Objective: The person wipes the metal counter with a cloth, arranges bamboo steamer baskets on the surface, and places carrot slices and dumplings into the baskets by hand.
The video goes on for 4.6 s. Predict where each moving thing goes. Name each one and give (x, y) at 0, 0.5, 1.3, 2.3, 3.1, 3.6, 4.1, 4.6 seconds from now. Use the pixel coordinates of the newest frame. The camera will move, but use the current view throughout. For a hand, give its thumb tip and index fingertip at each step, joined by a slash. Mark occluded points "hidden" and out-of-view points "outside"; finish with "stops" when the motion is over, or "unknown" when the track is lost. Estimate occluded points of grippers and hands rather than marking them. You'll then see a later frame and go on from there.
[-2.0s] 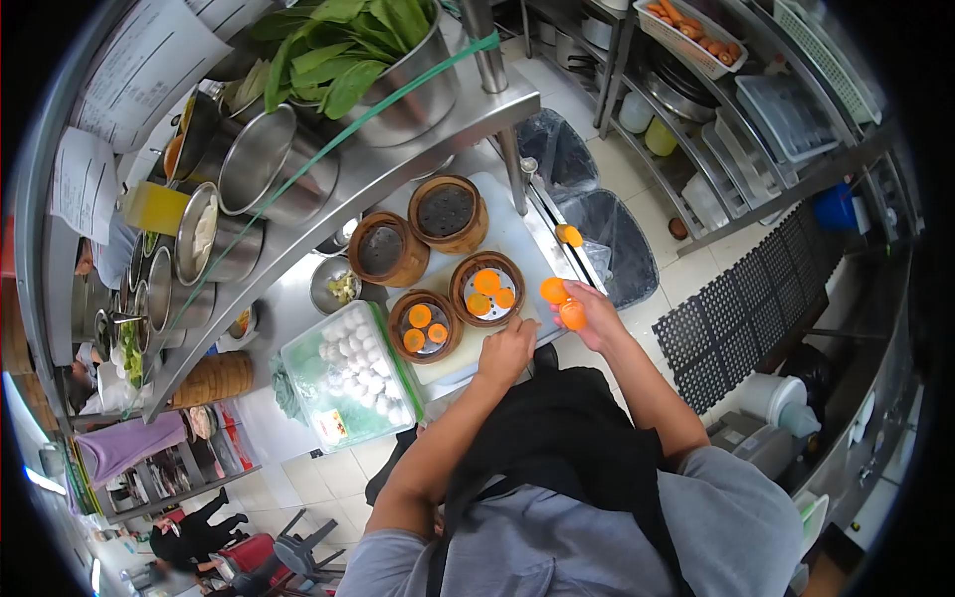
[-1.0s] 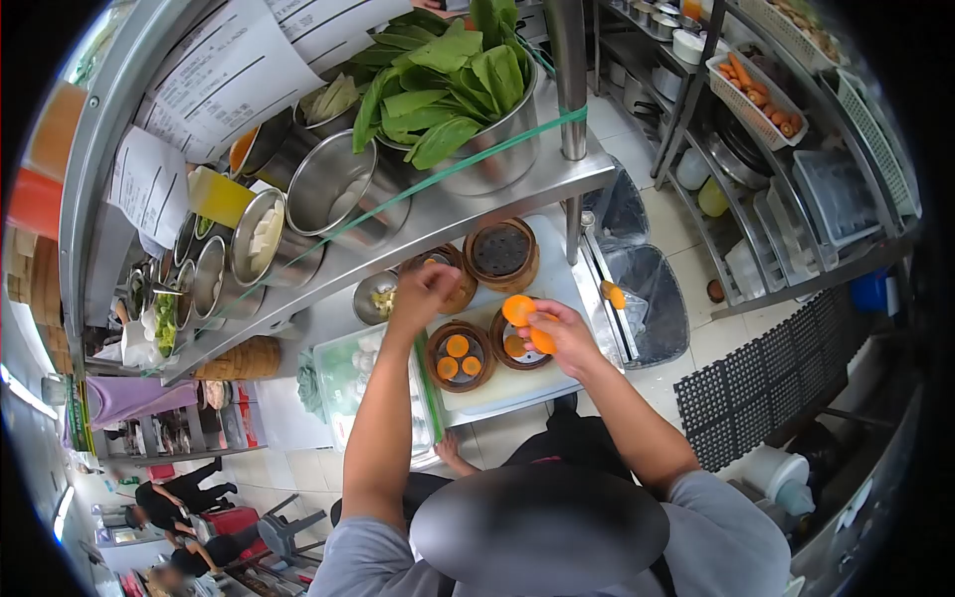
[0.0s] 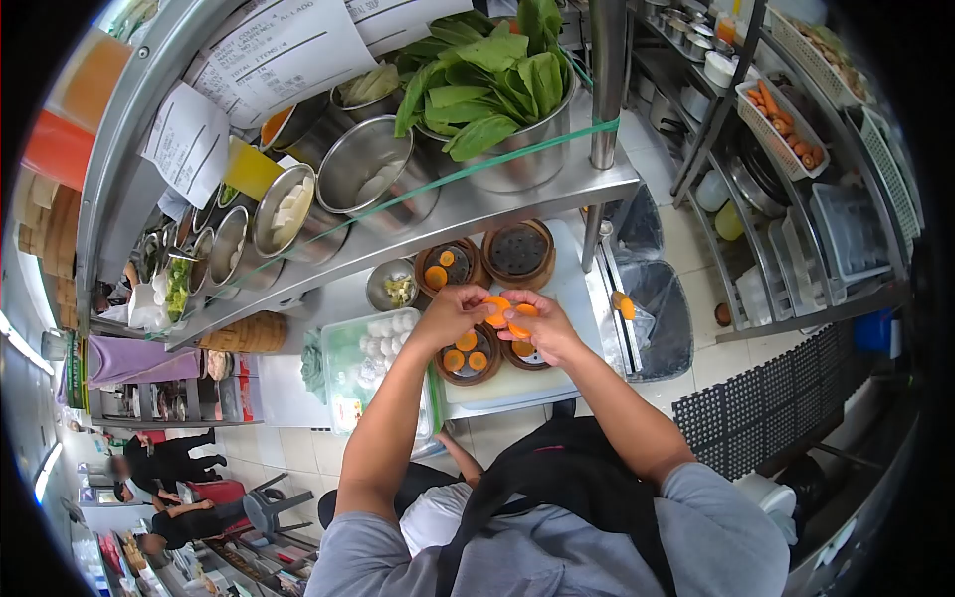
round carrot slice: (497, 310) (459, 272) hidden hidden (458, 274) stops
round carrot slice: hidden (521, 321) (511, 240) stops
round carrot slice: hidden hidden (547, 303) (512, 260) (501, 262) stops
round carrot slice: (521, 325) hidden hidden (532, 248) (528, 257) stops
clear plastic container lid: (373, 379) (373, 379) (373, 379) (373, 379) (373, 379) (382, 377) (369, 384) (290, 366)
left hand: (490, 303)/(489, 298) (454, 268)/(455, 259) (510, 239)/(503, 236) (505, 257)/(502, 248) (383, 333)/(384, 322) (342, 403)/(326, 404) (329, 399)/(322, 397) (268, 418)/(270, 417)
right hand: (507, 314)/(502, 296) (528, 337)/(513, 301) (548, 310)/(543, 278) (535, 244)/(537, 236) (550, 298)/(538, 292) (442, 423)/(444, 409) (427, 430)/(434, 416) (386, 413)/(387, 399)

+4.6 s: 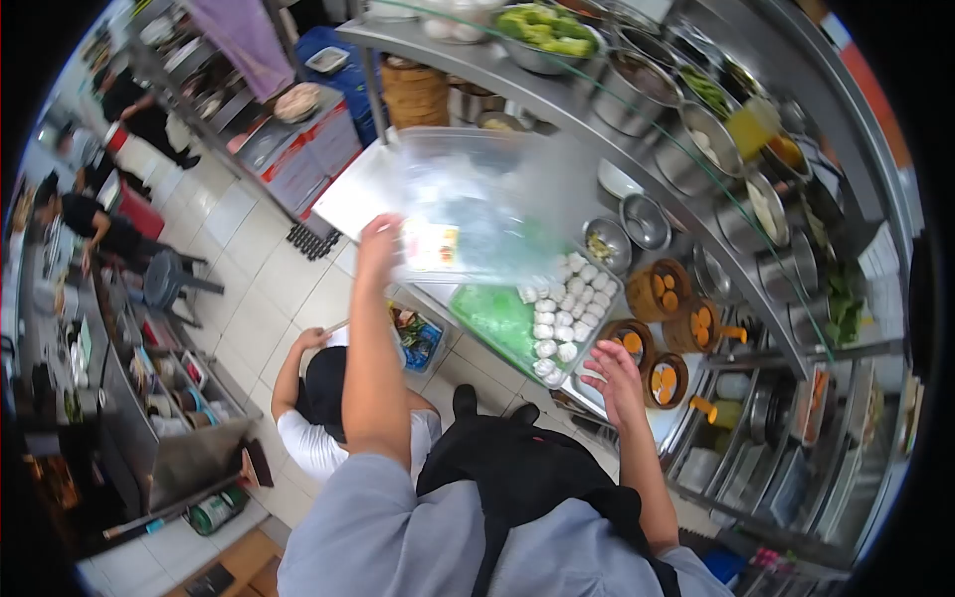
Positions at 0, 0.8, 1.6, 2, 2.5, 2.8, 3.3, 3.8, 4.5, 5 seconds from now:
clear plastic container lid: (485, 206) (417, 220) stops
white dumpling: hidden hidden (603, 360) (626, 356) (644, 362) (641, 356) (641, 356) (641, 356) (630, 353) (628, 353)
white dumpling: hidden hidden hidden hidden (674, 393) (669, 389) (665, 352) (655, 347) (643, 341) (643, 341)
white dumpling: hidden (528, 291) (610, 387) (663, 405) (682, 399) (676, 388) (659, 387) (663, 389) (630, 366) (630, 363)
left hand: (400, 223)/(405, 224) (504, 280)/(529, 263) (608, 376)/(612, 350) (635, 373)/(641, 352) (663, 386)/(673, 360) (672, 405)/(680, 378) (665, 365)/(668, 344) (631, 340)/(649, 350) (615, 360)/(618, 337) (613, 361)/(613, 339)
right hand: (602, 358)/(601, 346) (525, 303)/(540, 278) (613, 366)/(601, 363) (662, 403)/(653, 393) (678, 404)/(678, 385) (674, 387)/(669, 377) (668, 382)/(657, 378) (656, 394)/(665, 381) (628, 373)/(638, 360) (626, 372)/(641, 355)

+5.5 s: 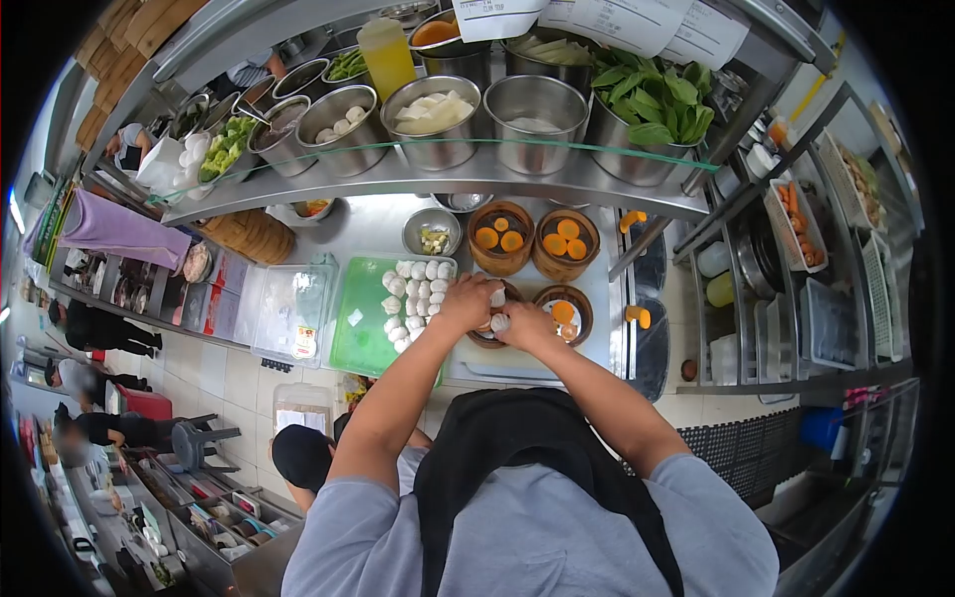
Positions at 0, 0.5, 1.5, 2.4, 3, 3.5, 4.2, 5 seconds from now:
white dumpling: hidden hidden hidden hidden hidden (561, 303) (555, 322) hidden
white dumpling: hidden hidden hidden (505, 319) (546, 347) (579, 337) (561, 307) hidden
white dumpling: hidden hidden hidden hidden hidden (585, 358) (593, 341) (602, 322)
left hand: (486, 303)/(498, 284) (388, 305)/(388, 287) (395, 280)/(387, 266) (492, 307)/(479, 289) (538, 328)/(543, 300) (562, 303)/(558, 295) (554, 327)/(553, 315) (610, 332)/(615, 305)
right hand: (500, 336)/(505, 313) (519, 328)/(526, 308) (501, 342)/(501, 330) (508, 285)/(496, 298) (543, 312)/(533, 327) (586, 320)/(571, 334) (563, 323)/(568, 300) (609, 318)/(591, 295)

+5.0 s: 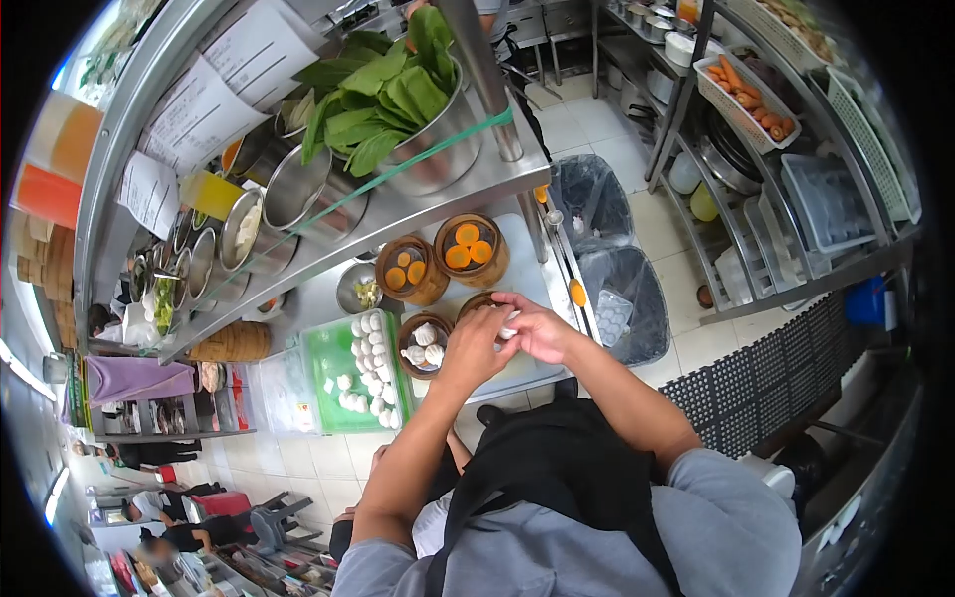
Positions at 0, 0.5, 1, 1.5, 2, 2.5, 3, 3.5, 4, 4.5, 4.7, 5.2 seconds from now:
white dumpling: (507, 330) (490, 333) (453, 336) (464, 341) (468, 344) (499, 334) (498, 340) stops
left hand: (515, 339)/(510, 309) (494, 340)/(497, 307) (469, 344)/(451, 324) (481, 349)/(462, 333) (486, 351)/(464, 337) (502, 355)/(486, 329) (483, 348)/(470, 327) (479, 352)/(466, 329) (343, 378)/(333, 365) (364, 394)/(339, 390) (349, 390)/(333, 386) (330, 405)/(313, 386)
right hand: (513, 323)/(493, 302) (498, 324)/(496, 320) (517, 343)/(516, 343) (517, 347)/(514, 342) (516, 354)/(512, 349) (501, 331)/(501, 326) (500, 336)/(505, 328) (508, 335)/(506, 326) (495, 336)/(493, 328) (406, 369)/(406, 365) (358, 387)/(360, 378) (348, 374)/(351, 381)

